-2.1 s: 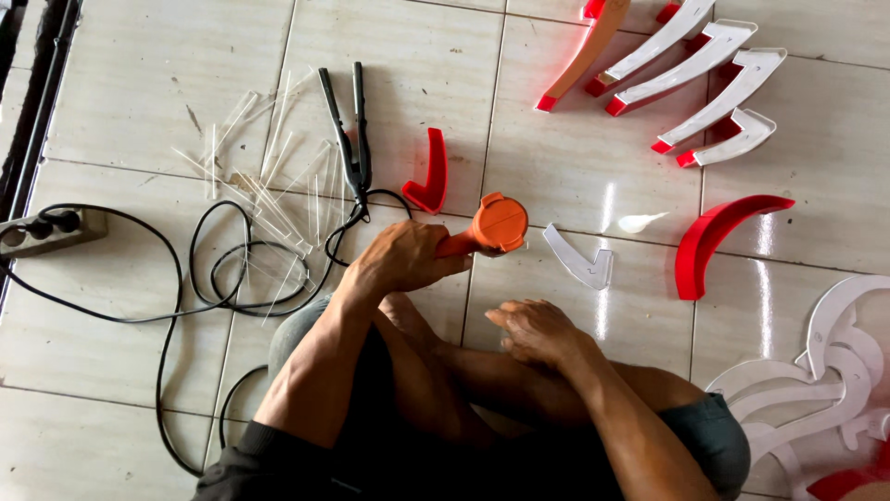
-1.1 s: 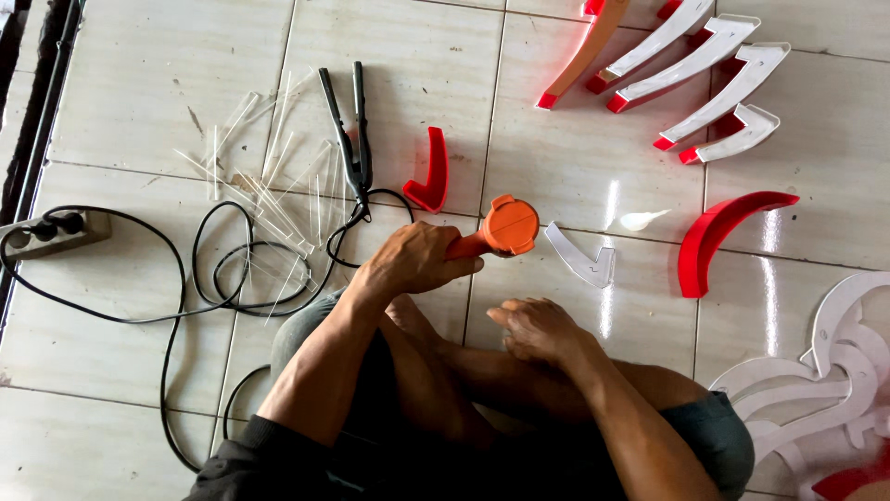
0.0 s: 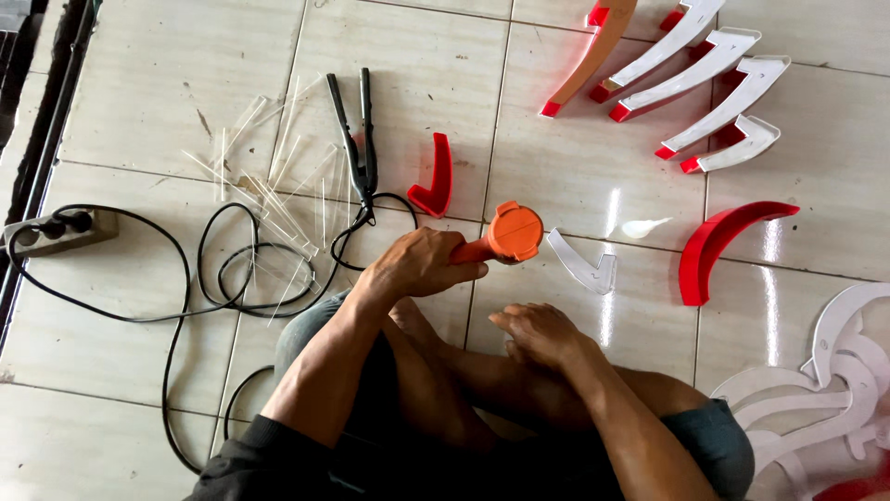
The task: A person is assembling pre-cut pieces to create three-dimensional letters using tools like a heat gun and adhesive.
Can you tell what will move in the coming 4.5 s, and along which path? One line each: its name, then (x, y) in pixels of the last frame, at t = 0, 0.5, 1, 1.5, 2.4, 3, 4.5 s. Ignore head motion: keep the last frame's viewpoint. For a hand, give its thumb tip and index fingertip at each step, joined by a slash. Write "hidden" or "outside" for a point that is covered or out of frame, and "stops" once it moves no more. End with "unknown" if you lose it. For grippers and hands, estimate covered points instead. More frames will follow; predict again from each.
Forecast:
orange heat gun: (512, 234) (510, 240) (510, 236) (184, 241) (153, 363) stops
small red hook-shaped letter piece: (439, 182) (439, 182) (439, 182) (439, 182) (439, 182) (480, 243) (477, 236)
thin clear plastic strip: hidden hidden hidden (499, 246) (514, 221) (543, 238) hidden
left hand: (482, 273)/(459, 262) (480, 266)/(463, 260) (478, 268)/(472, 238) (212, 297)/(155, 282) (410, 248)/(411, 223) (475, 280)/(474, 267) (479, 240)/(470, 230)
right hand: (509, 346)/(501, 331) (508, 345)/(498, 327) (505, 343)/(492, 316) (525, 264)/(522, 245) (565, 250)/(566, 240) (588, 258)/(586, 248) (483, 235)/(485, 222)

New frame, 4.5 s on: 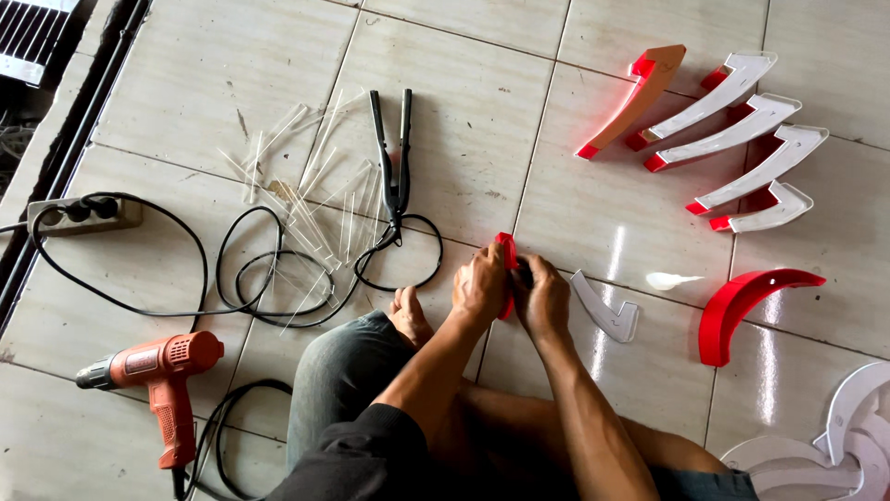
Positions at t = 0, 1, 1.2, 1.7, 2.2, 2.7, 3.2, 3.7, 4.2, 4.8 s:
left hand: (504, 275)/(496, 263) (500, 269)/(494, 259) (502, 266)/(495, 261) (502, 264)/(495, 260) (500, 267)/(495, 266) (495, 267)/(492, 264) (491, 265)/(485, 266) (499, 272)/(495, 264) (495, 268)/(488, 260) (503, 270)/(495, 244)
right hand: (511, 271)/(514, 258) (510, 262)/(516, 259) (513, 263)/(516, 259) (512, 261)/(516, 259) (512, 264)/(517, 265) (511, 267)/(502, 249) (507, 269)/(496, 241) (504, 271)/(510, 247) (505, 270)/(496, 246) (511, 268)/(523, 235)

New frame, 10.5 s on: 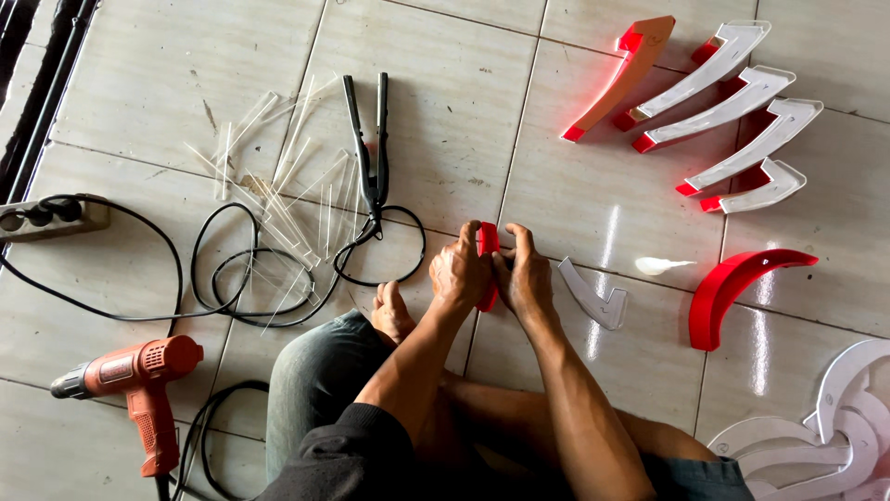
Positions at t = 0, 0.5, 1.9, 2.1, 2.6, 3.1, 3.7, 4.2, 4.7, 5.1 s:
small red hook-shaped letter piece: (488, 263) (488, 263) (487, 263) (487, 263) (487, 262) (487, 263) (487, 261) (486, 264) (466, 271) (461, 280)
small white hook-shaped letter piece: (591, 301) (591, 301) (591, 301) (591, 301) (591, 301) (591, 301) (591, 301) (591, 301) (570, 259) (567, 274)
left hand: (484, 259)/(477, 229) (486, 257)/(477, 228) (486, 258)/(473, 222) (484, 257)/(471, 222) (484, 255)/(472, 227) (484, 257)/(474, 227) (484, 256)/(474, 254) (479, 253)/(471, 257) (457, 252)/(452, 255) (447, 263)/(443, 261)
right hand: (496, 255)/(507, 229) (496, 255)/(506, 228) (495, 255)/(501, 225) (492, 251)/(494, 241) (492, 254)/(494, 256) (492, 254)/(495, 255) (494, 253)/(499, 252) (523, 257)/(527, 246) (536, 295)/(522, 276) (503, 304)/(501, 268)

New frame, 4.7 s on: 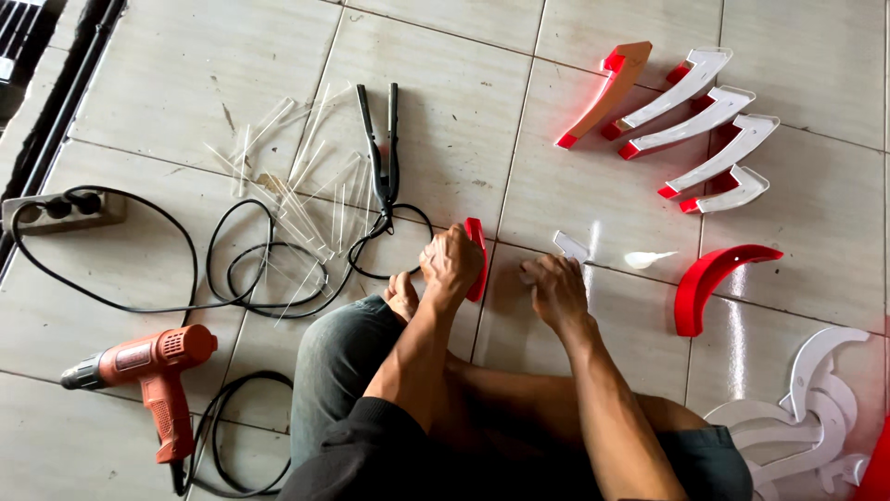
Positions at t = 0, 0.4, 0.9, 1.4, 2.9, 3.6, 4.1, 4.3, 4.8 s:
thin clear plastic strip: hidden (473, 235) (535, 282) (544, 277) hidden hidden hidden hidden hidden
left hand: (467, 243)/(462, 247) (459, 252)/(455, 252) (529, 264)/(527, 262) (534, 267)/(536, 264) (544, 258)/(549, 256) (547, 279)/(556, 259) (550, 282)/(557, 272) (550, 281)/(557, 273) (555, 289)/(559, 278)
right hand: (538, 285)/(525, 268) (512, 287)/(510, 256) (551, 268)/(543, 252) (568, 278)/(550, 250) (549, 282)/(545, 270) (565, 278)/(569, 274) (568, 283)/(570, 281) stops

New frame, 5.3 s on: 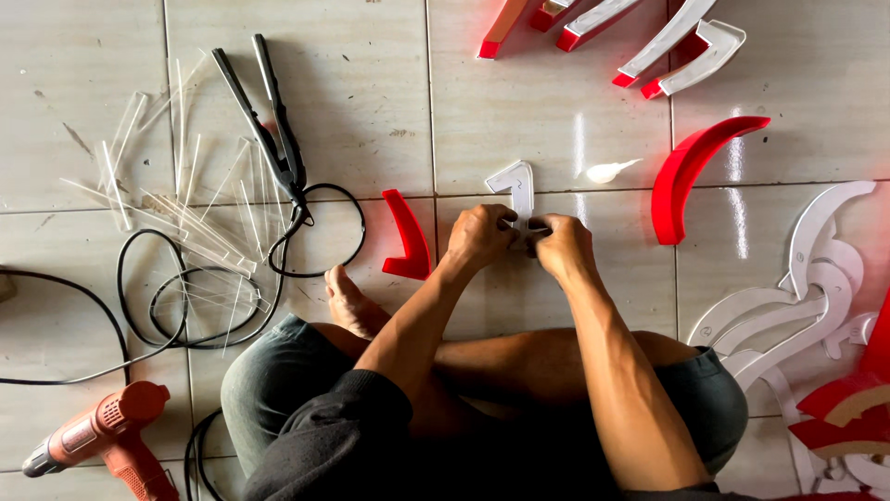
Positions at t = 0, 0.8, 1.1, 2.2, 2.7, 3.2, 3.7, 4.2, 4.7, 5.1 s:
left hand: (515, 235)/(514, 220) (513, 233)/(514, 210) (511, 233)/(523, 205) stops

